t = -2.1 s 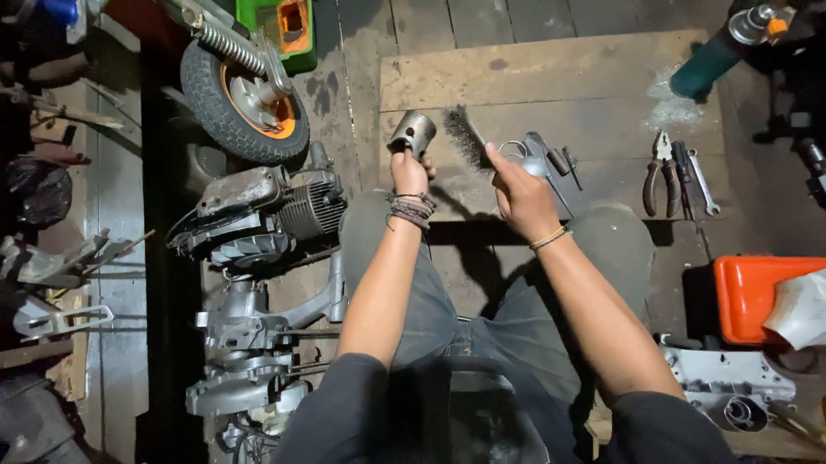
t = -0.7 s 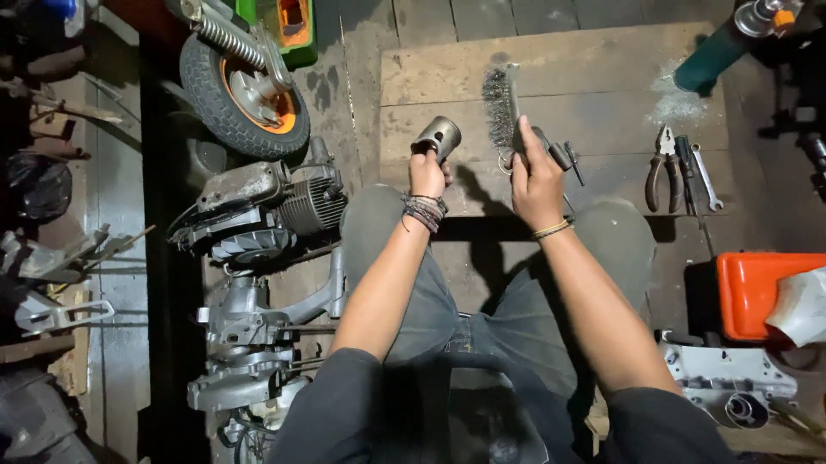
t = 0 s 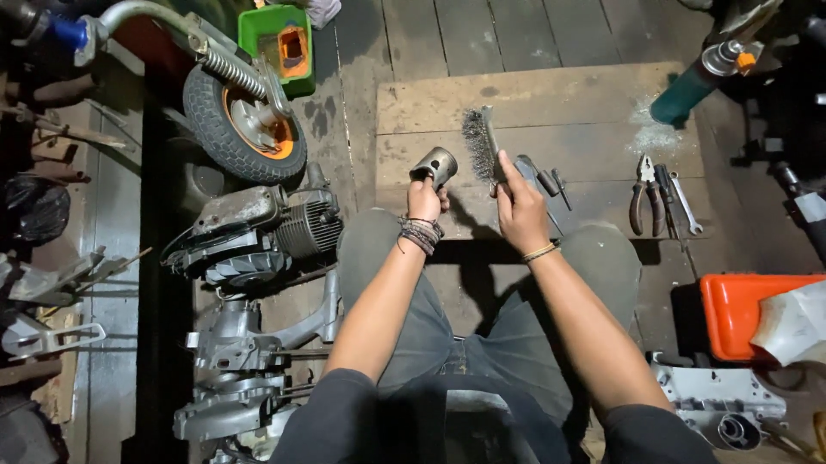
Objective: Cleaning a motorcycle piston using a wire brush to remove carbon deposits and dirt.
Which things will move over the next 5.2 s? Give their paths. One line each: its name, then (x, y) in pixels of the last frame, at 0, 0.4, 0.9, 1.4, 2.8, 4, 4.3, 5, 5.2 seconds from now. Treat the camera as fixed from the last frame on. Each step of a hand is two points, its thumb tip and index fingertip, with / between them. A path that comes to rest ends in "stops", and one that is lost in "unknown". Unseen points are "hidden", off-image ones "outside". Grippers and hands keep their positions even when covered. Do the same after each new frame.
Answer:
metal motorcycle piston: (435, 166) (443, 169) (438, 165) (458, 175) (464, 172) (451, 176) stops
wire brush: (487, 147) (482, 149) (481, 151) (490, 141) (501, 139) (495, 142) (494, 142) (477, 157) (463, 173)
left hand: (427, 176)/(436, 176) (436, 177)/(444, 180) (430, 175)/(439, 177) (452, 186)/(455, 192) (463, 184)/(464, 180) (446, 188)/(426, 173) (446, 190)/(439, 174) (442, 183)/(439, 164) (433, 190)/(433, 165)
right hand: (503, 189)/(502, 153) (501, 189)/(497, 154) (502, 191)/(496, 156) (505, 189)/(505, 152) (515, 187)/(518, 150) (506, 189)/(509, 157) (505, 190)/(507, 157) (505, 196)/(498, 165) (497, 208)/(484, 179)

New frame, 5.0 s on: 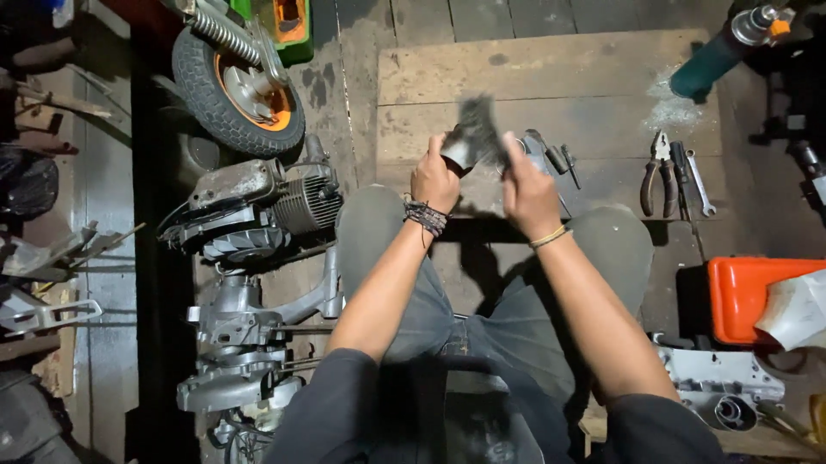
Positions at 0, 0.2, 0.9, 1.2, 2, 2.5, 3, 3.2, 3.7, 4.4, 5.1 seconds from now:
metal motorcycle piston: (462, 148) (459, 151) (471, 155) (493, 173) (499, 178) (503, 174) (490, 159) (468, 142) (458, 145) (445, 122) (476, 141)
wire brush: (485, 129) (470, 146) (550, 108) (549, 116) (540, 123) (564, 114) (561, 111) (563, 109) (480, 125) (516, 114) (523, 109)
left hand: (446, 156)/(444, 136) (437, 164)/(437, 138) (452, 168)/(454, 141) (467, 185)/(479, 157) (471, 190)/(483, 159) (487, 172)/(488, 180) (481, 161)/(475, 181) (457, 140)/(460, 156) (459, 141)/(448, 147) (450, 133)/(433, 136) (488, 168)/(457, 140)
right hand: (512, 172)/(508, 138) (504, 185)/(492, 153) (549, 149)/(544, 136) (540, 146)/(544, 140) (520, 151)/(533, 144) (522, 152)/(554, 138) (544, 144)/(553, 136) (552, 145)/(556, 135) (503, 171)/(509, 131) (530, 163)/(539, 123) (539, 155)/(543, 121)

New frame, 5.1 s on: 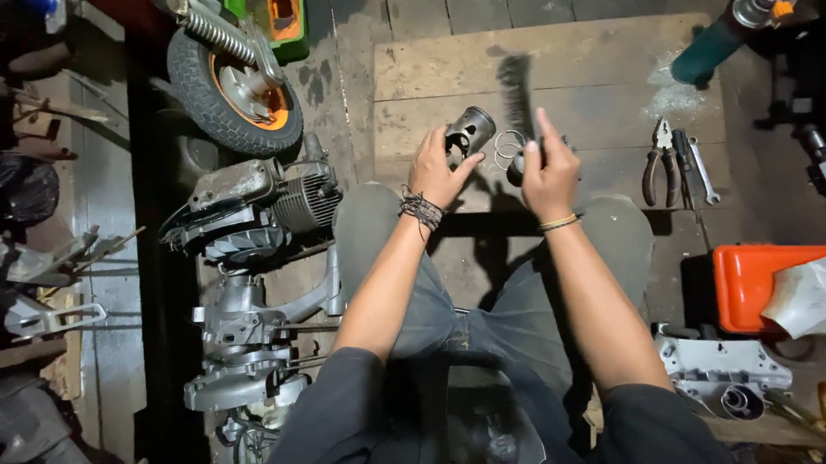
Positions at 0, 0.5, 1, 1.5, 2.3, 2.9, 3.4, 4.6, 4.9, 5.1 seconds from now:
metal motorcycle piston: (471, 131) (502, 154) (501, 157) (491, 160) (449, 143) (430, 127) (435, 133) (435, 135) (442, 138) (443, 141)
wire brush: (518, 98) (544, 99) (547, 96) (536, 97) (469, 132) stops
left hand: (484, 159)/(451, 132) (506, 187)/(486, 142) (508, 188)/(489, 143) (484, 176)/(481, 162) (451, 151)/(448, 142) (428, 143)/(426, 142) (432, 145)/(431, 141) (434, 147)/(432, 148) (442, 147)/(439, 149) (445, 149)/(441, 149)
right hand: (535, 144)/(538, 110) (527, 132)/(546, 116) (529, 133)/(550, 115) (503, 144)/(537, 115) (502, 173)/(485, 139) stops

